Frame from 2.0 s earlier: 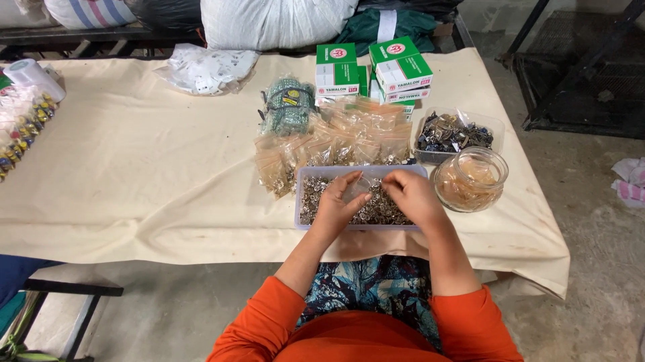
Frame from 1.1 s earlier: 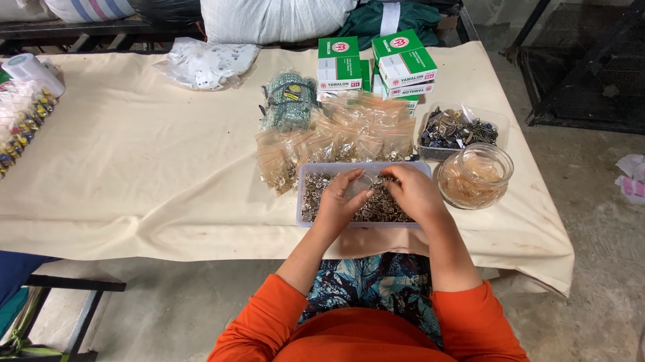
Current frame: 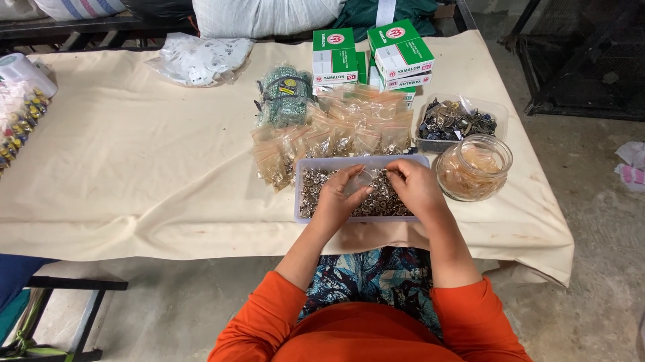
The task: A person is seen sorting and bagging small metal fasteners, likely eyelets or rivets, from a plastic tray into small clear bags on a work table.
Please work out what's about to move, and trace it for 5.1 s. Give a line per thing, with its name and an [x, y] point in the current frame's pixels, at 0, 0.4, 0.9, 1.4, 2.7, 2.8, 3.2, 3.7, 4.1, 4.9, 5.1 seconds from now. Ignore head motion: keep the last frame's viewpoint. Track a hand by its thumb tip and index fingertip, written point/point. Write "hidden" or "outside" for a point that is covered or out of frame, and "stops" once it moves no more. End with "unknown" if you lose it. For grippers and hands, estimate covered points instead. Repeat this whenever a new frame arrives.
small metal fastener: hidden hidden hidden hidden hidden hidden [385, 179] [368, 172] hidden hidden hidden
right hand: [389, 175]/[384, 168] [388, 167]/[379, 165] [377, 173]/[370, 166] [383, 195]/[382, 184] [380, 205]/[379, 194] [381, 197]/[378, 193] [388, 177]/[384, 172] [374, 171]/[368, 167] [410, 195]/[408, 200] [387, 172]/[385, 163] [378, 168]/[375, 161]

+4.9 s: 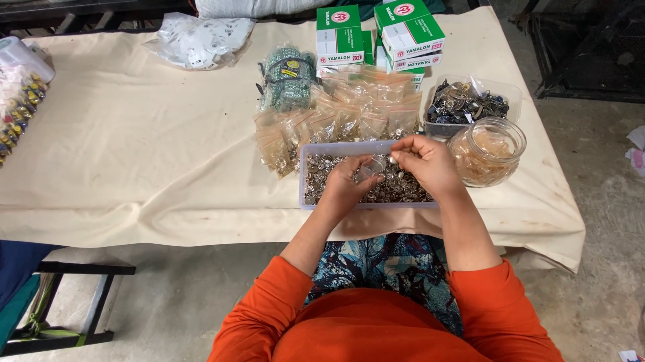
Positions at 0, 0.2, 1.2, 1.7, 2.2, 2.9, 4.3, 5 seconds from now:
right hand: [394, 157]/[392, 147] [385, 153]/[383, 146] [389, 160]/[386, 152] [377, 165]/[374, 153] [390, 193]/[387, 176] [397, 163]/[393, 156] [389, 172]/[384, 172] [377, 159]/[371, 154]

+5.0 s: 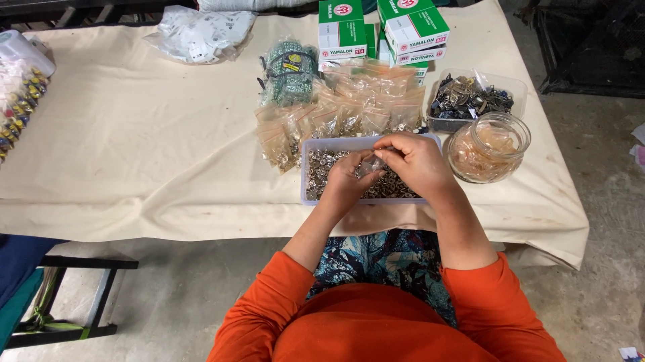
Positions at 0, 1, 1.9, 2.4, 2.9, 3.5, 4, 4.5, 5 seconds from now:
right hand: [381, 154]/[374, 148] [392, 171]/[389, 166] [385, 153]/[384, 151] [393, 177]/[391, 175] [387, 153]/[384, 146] [395, 189]/[395, 178] [402, 159]/[397, 155] [382, 152]/[378, 149] [391, 162]/[391, 163]

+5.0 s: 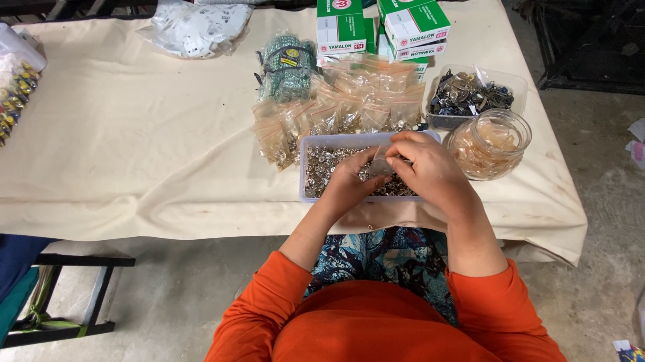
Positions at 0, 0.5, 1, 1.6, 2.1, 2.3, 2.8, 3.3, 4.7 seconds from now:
small clear zip bag of fasteners: [380, 165] [388, 176] [232, 154] [268, 144] [275, 154] stops
left hand: [390, 179]/[388, 154] [397, 185]/[402, 177] [229, 156]/[237, 148] [273, 155]/[250, 127] [312, 184]/[286, 157] [334, 205]/[311, 175] [363, 244]/[362, 219] [360, 229]/[366, 219] [360, 247]/[362, 243]
right hand: [392, 160]/[391, 161] [403, 160]/[404, 161] [392, 281]/[388, 277] [387, 252]/[384, 244] [372, 233]/[365, 222] [373, 231]/[362, 223] [374, 221]/[366, 208] [376, 218]/[372, 202] [392, 230]/[392, 210]

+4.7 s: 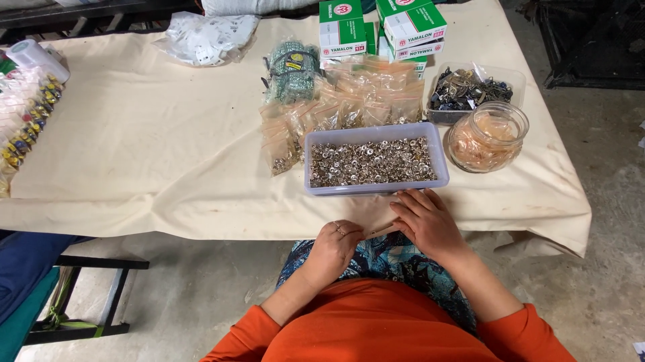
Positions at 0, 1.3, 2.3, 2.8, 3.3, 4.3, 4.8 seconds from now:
small amber-tinted zip bag: hidden hidden hidden hidden [492, 120] [500, 112] [521, 103]
bunch of empty amber zip bags: [485, 141] [485, 141] [485, 141] [478, 145] [477, 140] [481, 135] [491, 129]
left hand: [361, 236]/[363, 233] [391, 225]/[393, 202] [383, 240]/[406, 225] [389, 249]/[399, 237] [386, 268]/[385, 239] [391, 267]/[369, 258] [392, 263]/[383, 270]
right hand: [393, 222]/[392, 202] [426, 160]/[436, 158] [496, 126]/[493, 127] [489, 127]/[478, 128] [500, 118]/[486, 108] [521, 116]/[516, 111] [537, 107]/[550, 98]

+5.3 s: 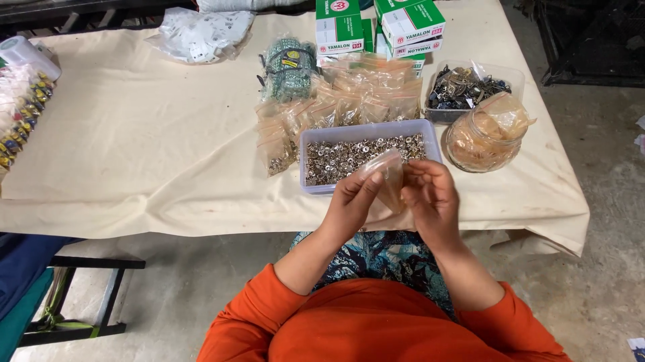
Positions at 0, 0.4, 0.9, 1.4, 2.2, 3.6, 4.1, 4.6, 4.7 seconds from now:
small amber-tinted zip bag: [386, 179] [374, 169] [376, 168] [379, 185] [369, 241] [353, 150] stops
small metal fastener: hidden hidden hidden hidden hidden [377, 141] [369, 135] stops
left hand: [387, 171]/[402, 171] [353, 153]/[376, 134] [360, 154]/[378, 133] [396, 180]/[402, 171] [371, 259]/[383, 234] [367, 164]/[356, 135] stops
right hand: [401, 186]/[408, 163] [390, 198]/[389, 191] [409, 178]/[402, 181] [398, 186]/[393, 175] [363, 256]/[370, 255] [384, 144]/[381, 141] [375, 136]/[370, 131] [370, 137]/[364, 130] [369, 138]/[363, 129]

